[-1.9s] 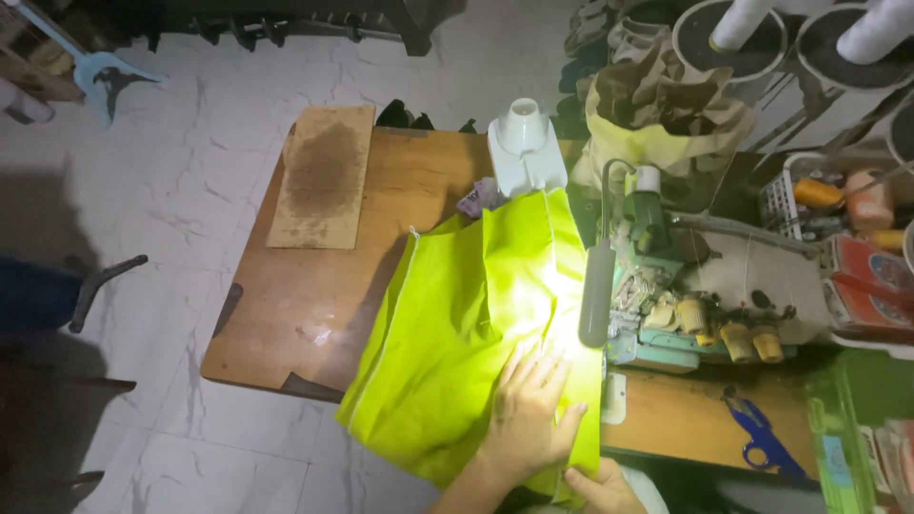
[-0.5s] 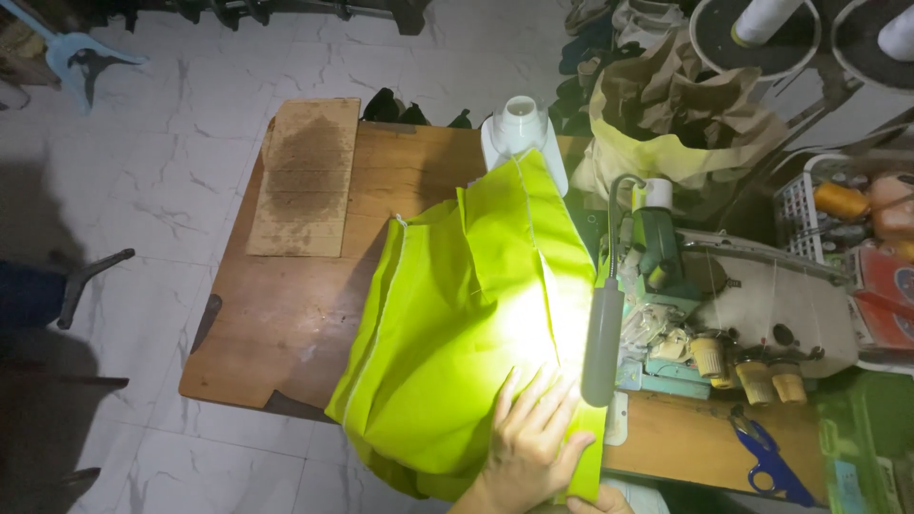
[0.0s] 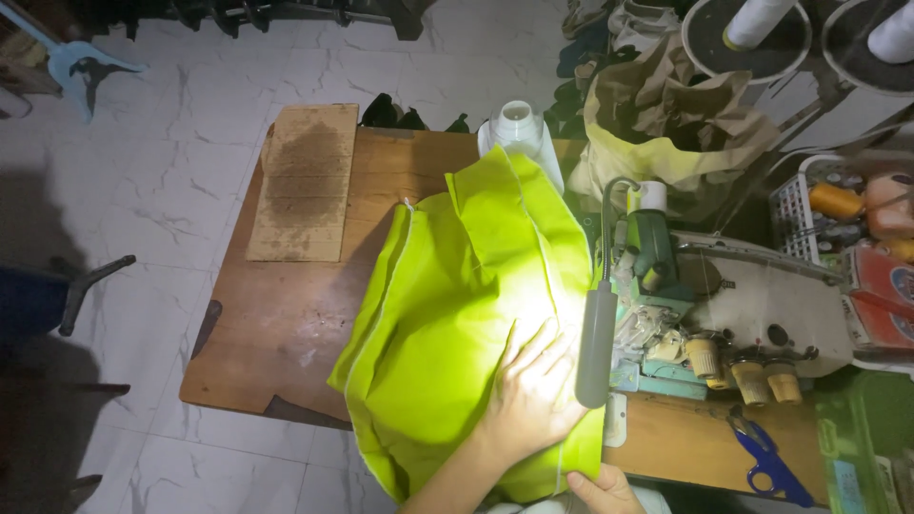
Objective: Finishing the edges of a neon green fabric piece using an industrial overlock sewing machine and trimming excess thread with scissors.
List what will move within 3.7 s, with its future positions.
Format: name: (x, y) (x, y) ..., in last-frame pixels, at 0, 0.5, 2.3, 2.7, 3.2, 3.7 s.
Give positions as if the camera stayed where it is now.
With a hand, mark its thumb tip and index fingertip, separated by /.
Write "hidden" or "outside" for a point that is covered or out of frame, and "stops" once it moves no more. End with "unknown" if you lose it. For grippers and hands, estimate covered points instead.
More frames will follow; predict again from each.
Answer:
neon green fabric piece: (464, 328) (468, 320) (463, 317) (466, 308) stops
left hand: (587, 389)/(575, 354) (570, 360)/(568, 322) (595, 451)/(581, 393) (605, 398)/(592, 337) (575, 351)/(578, 305) (583, 394)/(581, 366)
right hand: (569, 477)/(550, 460) (569, 468)/(558, 438) (572, 506)/(548, 504) (568, 482)/(546, 473) (572, 458)/(553, 442) (570, 451)/(549, 438)

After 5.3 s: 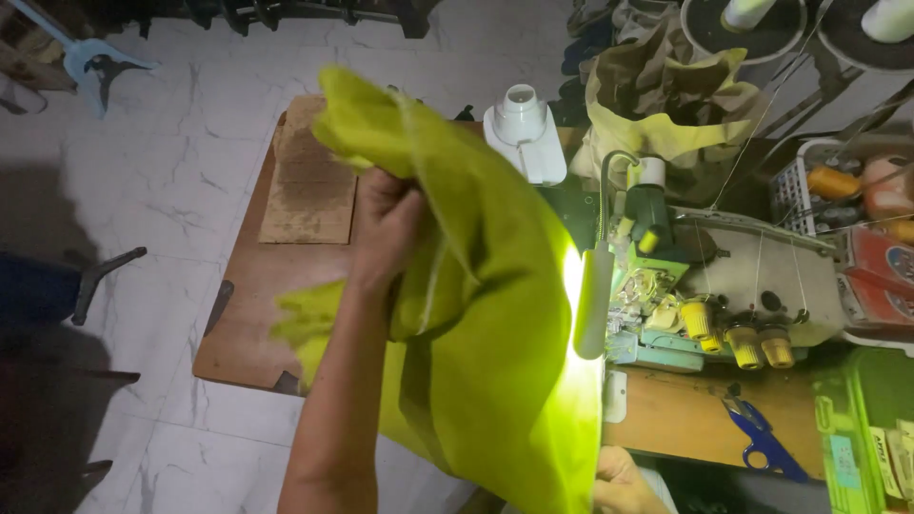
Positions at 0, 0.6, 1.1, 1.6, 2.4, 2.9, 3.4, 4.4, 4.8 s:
neon green fabric piece: (478, 293) (470, 298) (472, 296) (473, 294) (473, 289) (474, 277) (477, 285) (476, 277) (472, 276)
left hand: (429, 189)/(443, 196) (625, 449)/(610, 426) (578, 435)/(574, 380) (582, 397)/(574, 362) (594, 357)/(588, 308) (578, 373)/(576, 346) (577, 393)/(584, 366) (566, 341)/(584, 288) (595, 382)/(579, 362)
right hand: (564, 490)/(540, 466) (559, 471)/(545, 449) (557, 477)/(550, 471) (568, 451)/(552, 427) (566, 437)/(547, 430) (560, 444)/(555, 451) (549, 455)/(539, 458) (565, 441)/(547, 425) (566, 455)/(553, 460)

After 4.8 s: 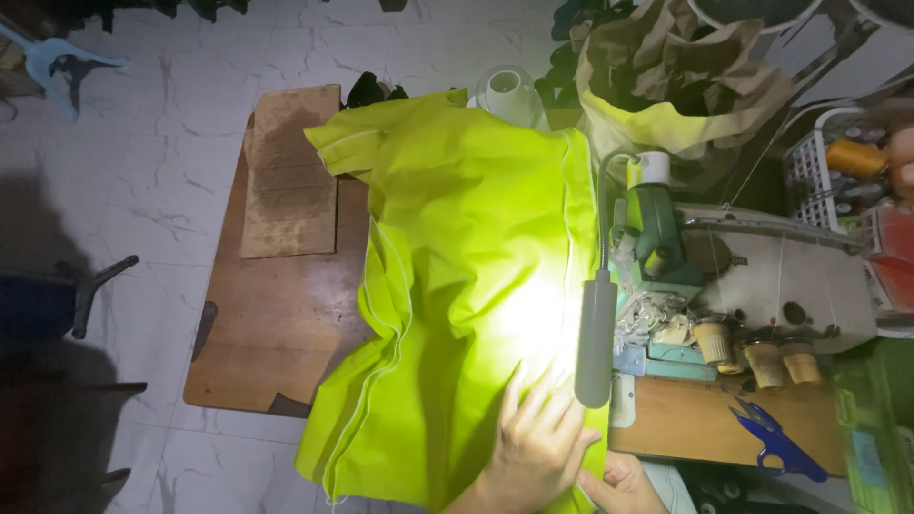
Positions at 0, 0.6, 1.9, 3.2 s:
neon green fabric piece: (464, 293) (460, 284) (453, 267) (439, 249)
left hand: (604, 421)/(585, 398) (571, 357)/(587, 323) (570, 350)/(585, 302) (535, 306)/(578, 259)
right hand: (575, 473)/(563, 478) (576, 445)/(555, 441) (573, 421)/(546, 438) (648, 435)/(625, 427)

